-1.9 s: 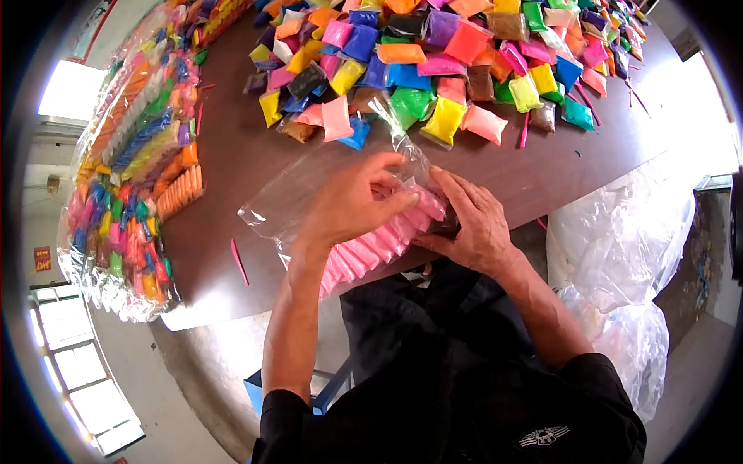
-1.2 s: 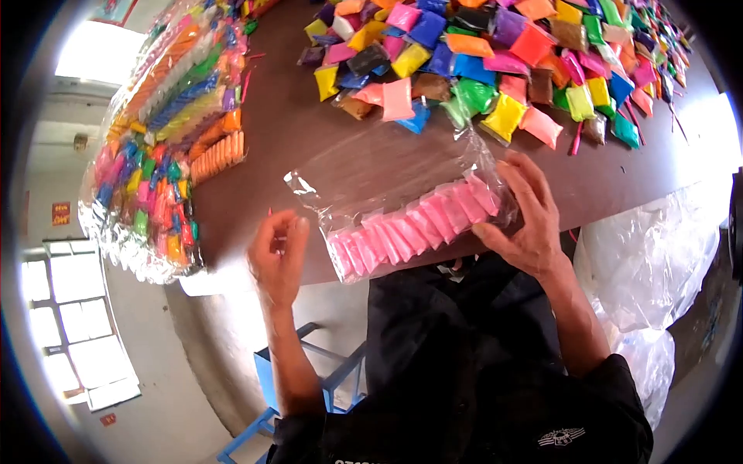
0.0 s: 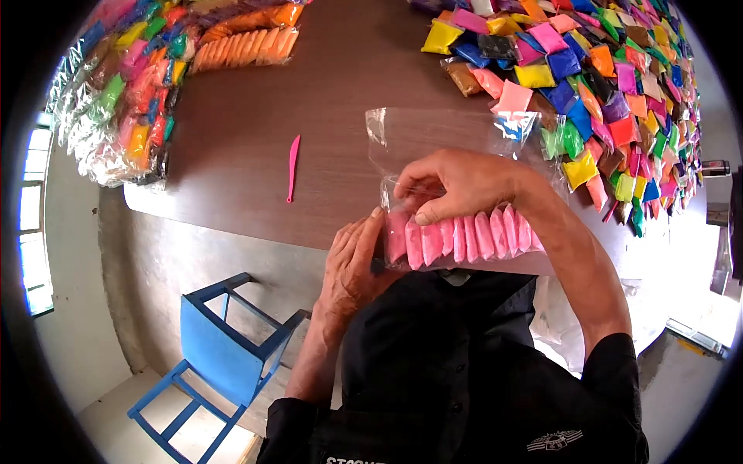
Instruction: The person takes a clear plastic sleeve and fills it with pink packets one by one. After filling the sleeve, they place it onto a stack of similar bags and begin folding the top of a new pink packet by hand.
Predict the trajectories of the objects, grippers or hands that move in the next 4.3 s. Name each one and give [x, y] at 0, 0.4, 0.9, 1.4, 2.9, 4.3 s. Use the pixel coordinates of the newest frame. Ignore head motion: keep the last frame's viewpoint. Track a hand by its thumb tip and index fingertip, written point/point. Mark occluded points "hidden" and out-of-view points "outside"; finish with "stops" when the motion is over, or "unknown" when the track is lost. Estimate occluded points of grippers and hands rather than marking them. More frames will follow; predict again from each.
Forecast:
clear plastic sleeve of pink packets: [467, 232] [462, 235] [471, 230] [476, 233] [493, 242] [502, 236]
left hand: [402, 263]/[380, 210] [403, 263]/[383, 211] [403, 250]/[379, 207] [398, 245]/[381, 207] [472, 263]/[478, 224] [510, 269]/[522, 229]
right hand: [425, 223]/[404, 205] [415, 212]/[399, 206] [449, 201]/[437, 182] [466, 202]/[455, 182] [520, 223]/[516, 212] [554, 244]/[552, 221]

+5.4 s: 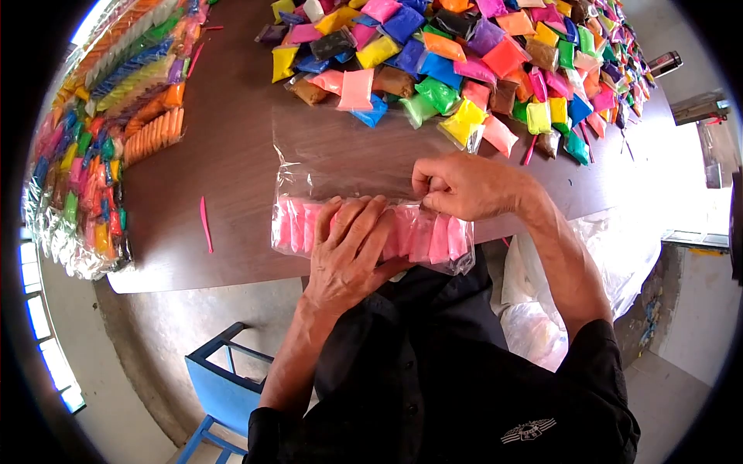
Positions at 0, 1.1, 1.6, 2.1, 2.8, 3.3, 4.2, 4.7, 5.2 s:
clear plastic sleeve of pink packets: [373, 227] [374, 230] [374, 230] [368, 224] [366, 222] [355, 231] [375, 232] [397, 236] [380, 236]
left hand: [404, 261]/[389, 213] [411, 267]/[396, 213] [411, 260]/[394, 212] [410, 255]/[381, 202] [346, 252]/[319, 195] [289, 208]/[287, 198] [390, 242]/[368, 210] [410, 251]/[381, 209] [520, 331]/[525, 279]
right hand: [431, 205]/[427, 193] [424, 199]/[427, 182] [424, 197]/[423, 186] [416, 201]/[412, 172] [397, 250]/[403, 188] [405, 252]/[407, 202] [411, 255]/[410, 205] [401, 261]/[409, 191] [382, 252]/[394, 184]

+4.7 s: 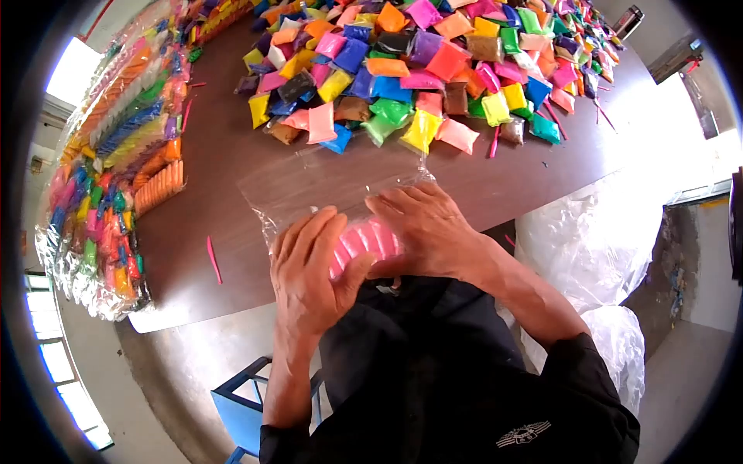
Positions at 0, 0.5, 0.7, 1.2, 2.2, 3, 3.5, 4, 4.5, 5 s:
clear plastic sleeve of pink packets: [363, 242] [355, 246] [346, 249] [335, 254] [354, 246] [353, 247] [351, 242] [348, 227] [343, 208] [338, 203]
left hand: [372, 252]/[341, 219] [496, 315]/[491, 262] [467, 291]/[448, 233] [441, 281]/[424, 232] [341, 278]/[300, 239] [333, 275]/[300, 242] [326, 271]/[299, 244] [319, 247]/[299, 237] [294, 196]/[283, 211] [284, 203]/[277, 204]
right hand: [376, 266]/[372, 202] [360, 261]/[360, 198] [364, 234]/[364, 187] [367, 248]/[360, 195] [406, 257]/[394, 211] [401, 256]/[396, 213] [398, 249]/[398, 213] [388, 224]/[391, 191] [389, 161]/[408, 164] [390, 145]/[411, 161]

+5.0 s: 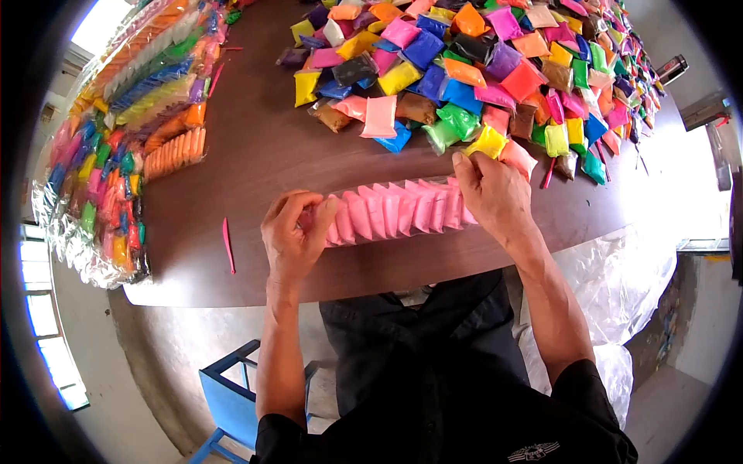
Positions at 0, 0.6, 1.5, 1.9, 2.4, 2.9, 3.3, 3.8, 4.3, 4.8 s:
clear plastic sleeve of pink packets: [391, 211] [394, 214] [388, 228] [378, 234] [388, 227] [377, 231] [364, 233] [292, 182] [161, 139] [155, 143]
left hand: [329, 201]/[320, 200] [333, 191]/[307, 157] [325, 210]/[314, 212] [321, 227]/[305, 218] [414, 251]/[396, 194] [340, 268]/[316, 220] [337, 269]/[313, 220] [223, 254]/[189, 238] [206, 260]/[193, 255] [207, 261]/[196, 257]
right hand: [457, 159]/[472, 178] [456, 160]/[462, 144] [444, 250]/[455, 201] [447, 233]/[445, 200] [451, 232]/[447, 200] [444, 234]/[450, 196] [411, 249]/[403, 181] [341, 207]/[327, 149] [182, 149]/[188, 112] [165, 155]/[164, 127]

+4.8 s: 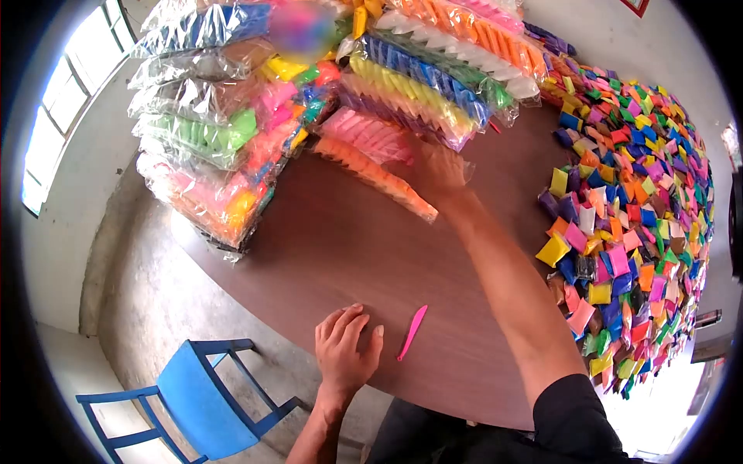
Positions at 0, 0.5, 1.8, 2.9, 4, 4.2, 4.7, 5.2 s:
clear plastic sleeve of pink packets: [385, 142] [376, 158] [378, 142] [386, 151] stops
salmon pink packet: [580, 318] [580, 318] [580, 318] [580, 318] [580, 318] [580, 318] [580, 318] [612, 375]
left hand: [374, 329]/[366, 318] [374, 328]/[367, 319] [370, 329]/[364, 320] [369, 328]/[366, 320] [367, 321]/[361, 311] [396, 336]/[384, 320] outside/[585, 457] [522, 410]/[528, 394]
right hand: [389, 168]/[407, 138] [394, 183]/[392, 150] [390, 166]/[391, 125] [373, 221]/[376, 200] [552, 405]/[561, 397] [554, 406]/[562, 400] [532, 426]/[542, 412] [598, 394]/[615, 381]

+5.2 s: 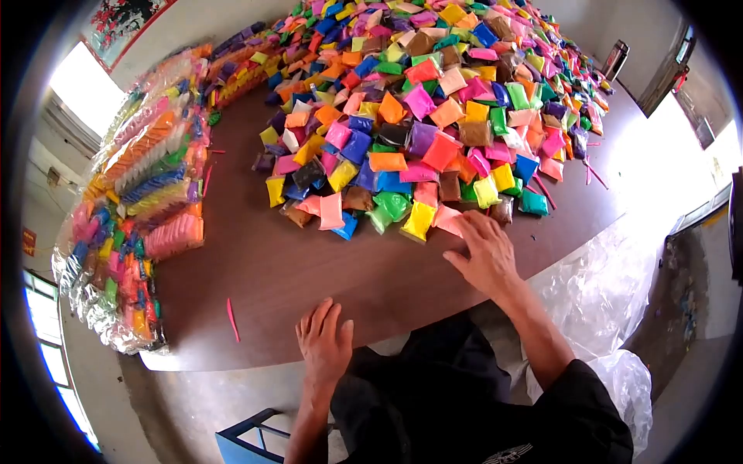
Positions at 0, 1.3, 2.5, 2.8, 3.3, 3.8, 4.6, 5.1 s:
salmon pink packet: [449, 220] [376, 299] [375, 293] [374, 297] [377, 296] stops
left hand: [351, 326]/[337, 309] [364, 293]/[365, 294] [374, 305]/[369, 301] [373, 307]/[369, 301] [370, 310]/[367, 300] stops
right hand: [452, 250]/[457, 223] [384, 300]/[385, 291] [382, 294]/[387, 280] [382, 297]/[381, 285] stops

